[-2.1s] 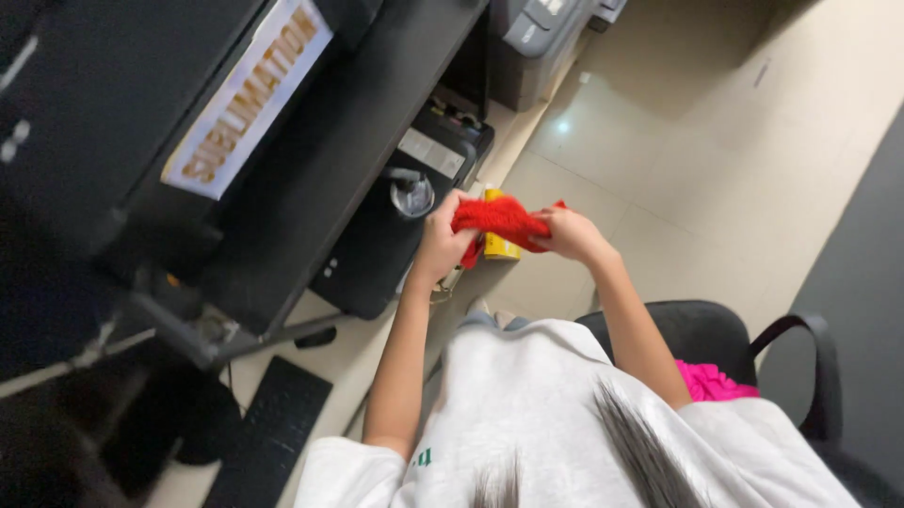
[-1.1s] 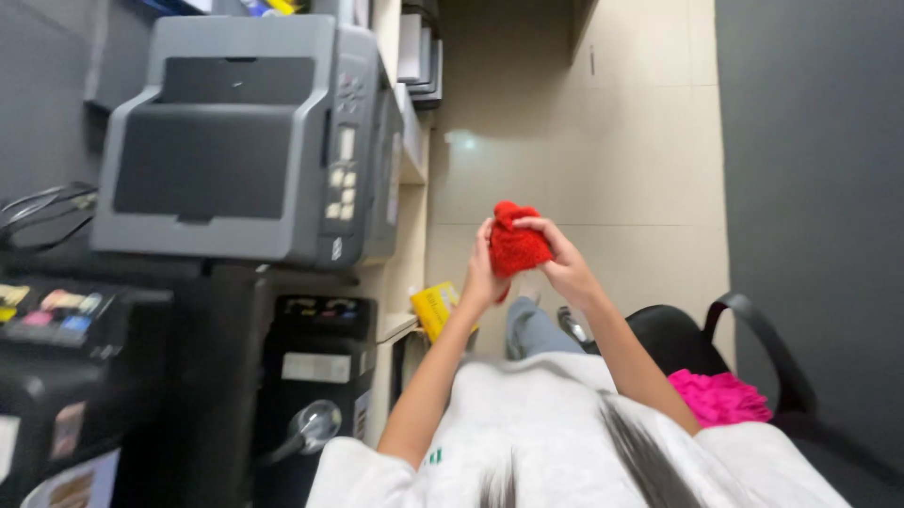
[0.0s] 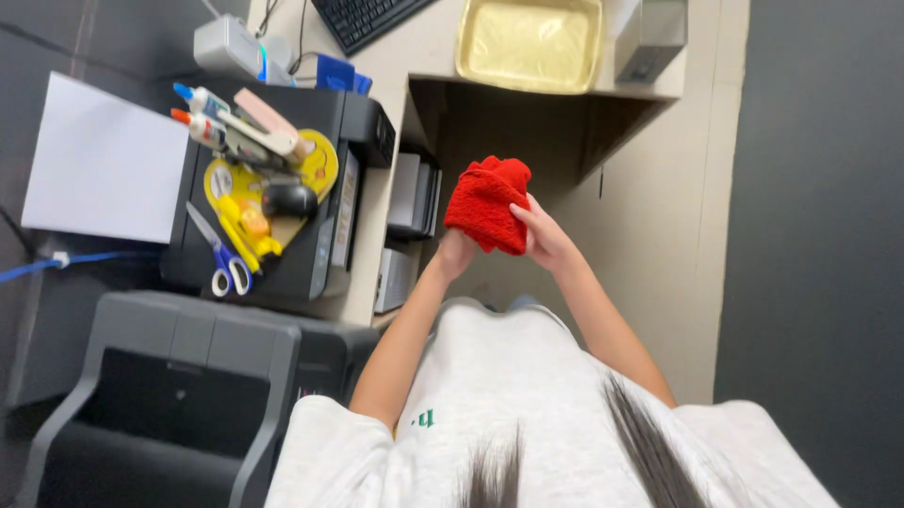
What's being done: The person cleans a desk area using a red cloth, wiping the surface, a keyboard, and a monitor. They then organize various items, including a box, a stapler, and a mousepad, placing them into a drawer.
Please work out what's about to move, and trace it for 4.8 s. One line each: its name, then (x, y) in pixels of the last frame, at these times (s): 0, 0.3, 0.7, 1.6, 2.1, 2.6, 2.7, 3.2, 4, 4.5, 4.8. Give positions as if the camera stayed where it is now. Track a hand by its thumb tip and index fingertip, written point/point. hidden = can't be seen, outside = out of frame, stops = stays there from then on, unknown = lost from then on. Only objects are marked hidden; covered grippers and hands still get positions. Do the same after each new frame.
red cloth: (489, 206) (481, 113) (421, 38) (388, 24) (383, 21) (390, 25) (393, 9) (489, 24) (753, 71) (801, 117) (775, 110)
grey and blue camera box: (650, 42) (650, 42) (650, 42) (650, 42) (650, 42) (650, 42) (650, 42) (650, 42) (673, 49) (761, 68) (763, 50)
left hand: (467, 204)/(488, 195) (459, 137)/(461, 124) (412, 76)/(398, 80) (430, 50)/(420, 50) (410, 38)/(400, 25) (390, 35)/(385, 25) (390, 12)/(385, 3) outside (695, 35)/(686, 38) outside/(773, 7) outside
right hand: (514, 201)/(507, 181) (499, 103)/(495, 91) (438, 26)/(432, 16) (448, 28)/(433, 26) (459, 30)/(446, 31) (465, 51)/(455, 49) (472, 49)/(463, 45) outside (784, 61)/(768, 53) (807, 13)/(767, 40) (806, 43)/(760, 51)

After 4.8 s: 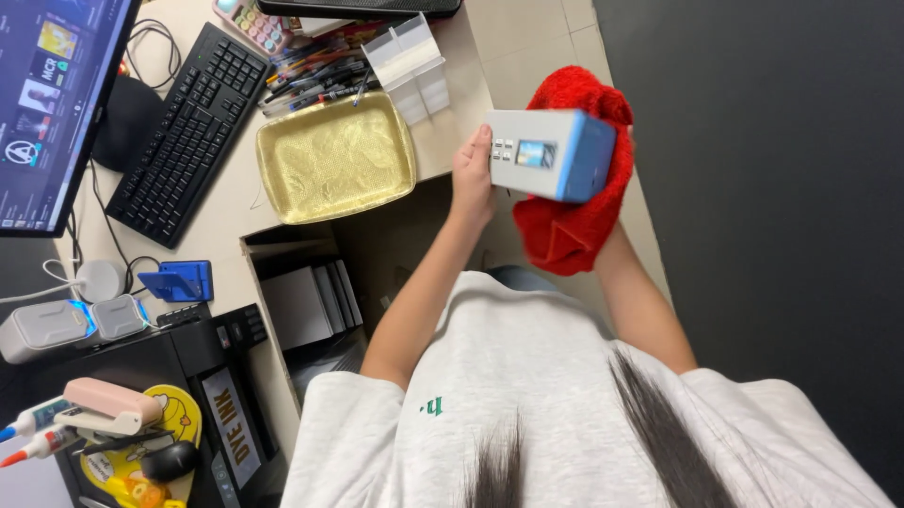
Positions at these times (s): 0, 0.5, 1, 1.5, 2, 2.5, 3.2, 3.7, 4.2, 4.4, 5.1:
red cloth: (582, 212) (605, 159) (591, 146) (554, 194) (520, 240) (552, 246) (528, 234) (414, 232) (192, 169) (177, 190) (205, 208)
grey and blue camera box: (548, 155) (543, 142) (536, 191) (515, 153) (546, 161) (549, 163) (493, 180) (272, 247) (163, 319) (124, 320) (297, 190)
left hand: (490, 134)/(508, 137) (492, 151)/(512, 148) (492, 142)/(506, 153) (445, 149)/(472, 124) (514, 153)/(491, 132) (509, 164)/(509, 127) (483, 183)/(441, 170) (260, 260)/(256, 273) (192, 319)/(157, 342) (167, 317)/(124, 336) (273, 199)/(290, 192)
right hand: (577, 155)/(544, 161) (647, 134)/(614, 115) (639, 106)/(596, 96) (561, 147)/(551, 135) (529, 170)/(522, 149) (565, 137)/(531, 134) (486, 164)/(463, 162) (364, 231)/(360, 233) (124, 176)/(113, 169) (125, 213)/(124, 196) (328, 179)/(317, 158)

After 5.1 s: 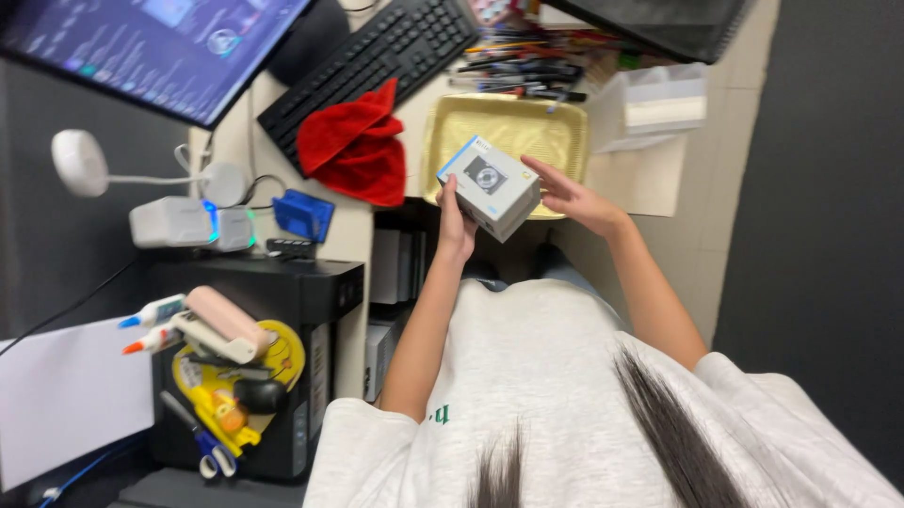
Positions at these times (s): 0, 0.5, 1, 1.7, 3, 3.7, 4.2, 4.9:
grey and blue camera box: (490, 186) (643, 199) (640, 171) stops
pink stapler: (227, 322) (227, 322) (227, 322) (227, 322) (232, 318) (262, 298) (276, 295) (436, 222)
pale green stapler: (212, 340) (212, 340) (212, 340) (212, 340) (212, 340) (203, 348) (187, 362) (383, 237)
left hand: (454, 181)/(458, 173) (620, 187)/(595, 186) (625, 185)/(600, 170) (531, 189)/(531, 179) (258, 333)/(221, 343) (230, 342)/(183, 356) (211, 355)/(180, 369) (416, 239)/(389, 219)
right hand: (540, 195)/(524, 162) (688, 194)/(689, 194) (684, 166)/(690, 151) (558, 232)/(545, 213) (260, 328)/(253, 320) (246, 312)/(253, 298) (273, 308)/(268, 293) (463, 257)/(444, 195)

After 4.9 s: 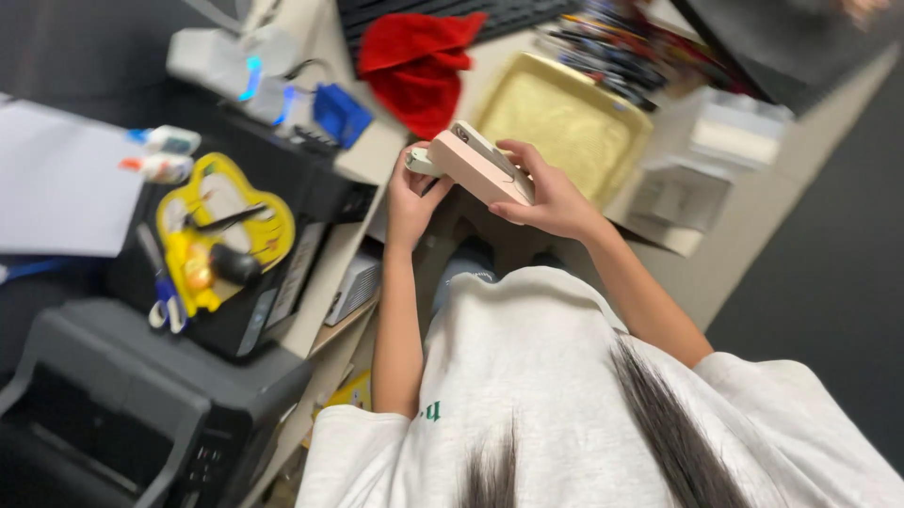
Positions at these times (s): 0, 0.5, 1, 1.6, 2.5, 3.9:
pink stapler: (479, 169) (759, 232) (710, 207) (700, 215) (711, 218) (683, 208)
pale green stapler: (422, 162) (675, 208) (693, 203) (690, 202) (716, 197) (723, 188)
left hand: (453, 178)/(435, 148) (695, 224)/(698, 189) (690, 218)/(714, 194) (688, 221)/(714, 193) (718, 209)/(744, 190) (722, 204)/(714, 180)
right hand: (494, 211)/(500, 144) (770, 263)/(825, 222) (727, 226)/(737, 194) (723, 234)/(724, 203) (734, 207)/(748, 192) (757, 215)/(743, 189)

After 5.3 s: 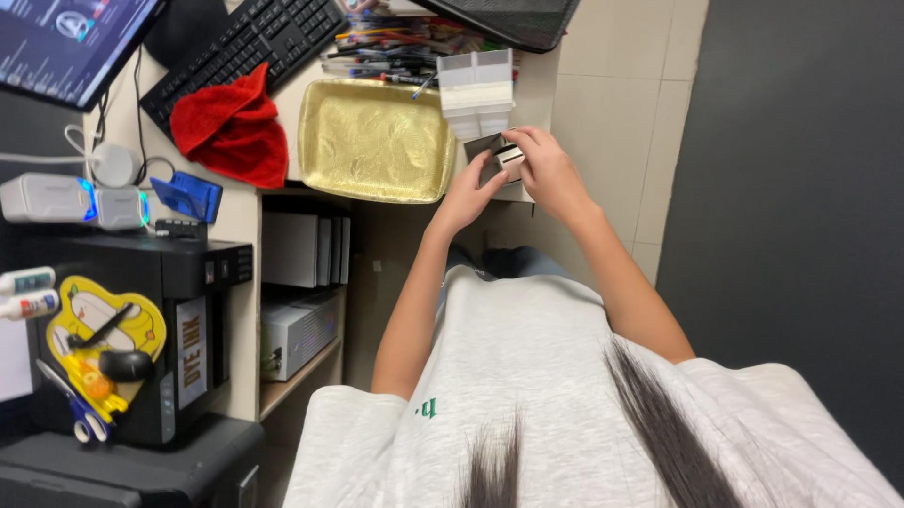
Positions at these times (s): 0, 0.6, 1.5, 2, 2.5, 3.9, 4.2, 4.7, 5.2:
grey and blue camera box: (494, 158) (482, 179) stops
glue bottle with orange cap: (28, 305) (28, 305) (21, 308) (58, 269) (251, 210) hidden (474, 155) (471, 149) hidden
glue bottle with blue cap: (25, 281) (25, 281) (14, 283) (79, 272) (273, 216) (474, 160) (472, 159) (466, 163) (473, 161)
left hand: (505, 173)/(487, 150) (311, 235)/(305, 224) (11, 315)/outside (37, 279)/(41, 267) (261, 234)/(242, 202) (474, 181)/(461, 144) (478, 176)/(462, 147) (471, 176)/(460, 144) (475, 176)/(470, 149)
right hand: (526, 163)/(505, 135) (312, 239)/(281, 235) outside (11, 293)/outside (218, 232)/(201, 213) (460, 167)/(469, 154) (461, 168)/(468, 151) (461, 149)/(468, 141) (480, 161)/(476, 158)

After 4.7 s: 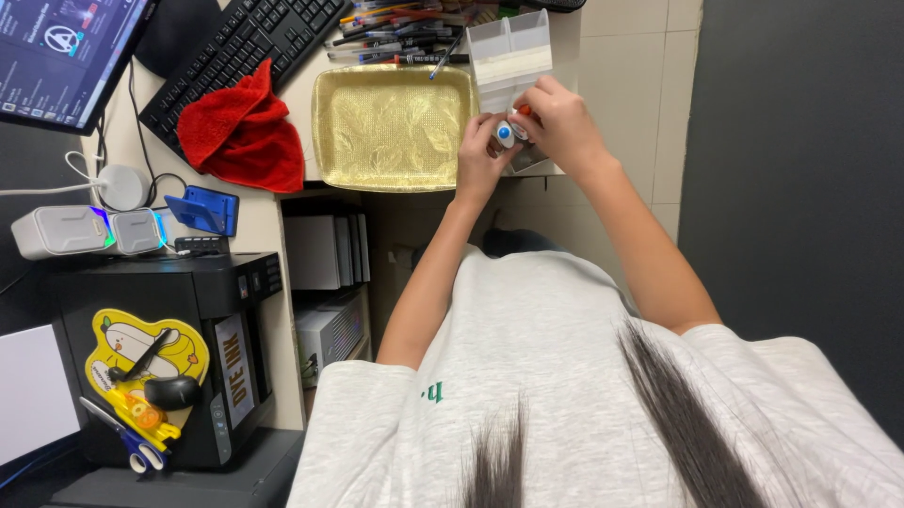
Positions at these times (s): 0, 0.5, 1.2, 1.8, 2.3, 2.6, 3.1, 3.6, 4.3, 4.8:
grey and blue camera box: (525, 152) (525, 152) (525, 152) (525, 152) (525, 152) (536, 137) (538, 138) (538, 137) (533, 143) (533, 143)
glue bottle with orange cap: (523, 117) hidden hidden hidden hidden (523, 136) stops
left hand: (518, 148)/(505, 114) (520, 148)/(514, 118) (514, 144)/(510, 124) (510, 134)/(511, 123) (506, 136)/(504, 127) (510, 140)/(507, 129) (516, 140)/(514, 135) (516, 140)/(516, 135) (424, 184)/(428, 169) (189, 333)/(175, 323)
right hand: (514, 118)/(522, 108) (526, 131)/(522, 128) (527, 132)/(525, 133) (529, 130)/(530, 133) (526, 144)/(524, 141) (527, 187)/(528, 184) (521, 175)/(519, 169) (522, 176)/(521, 172) (445, 202)/(431, 180) (221, 329)/(188, 325)

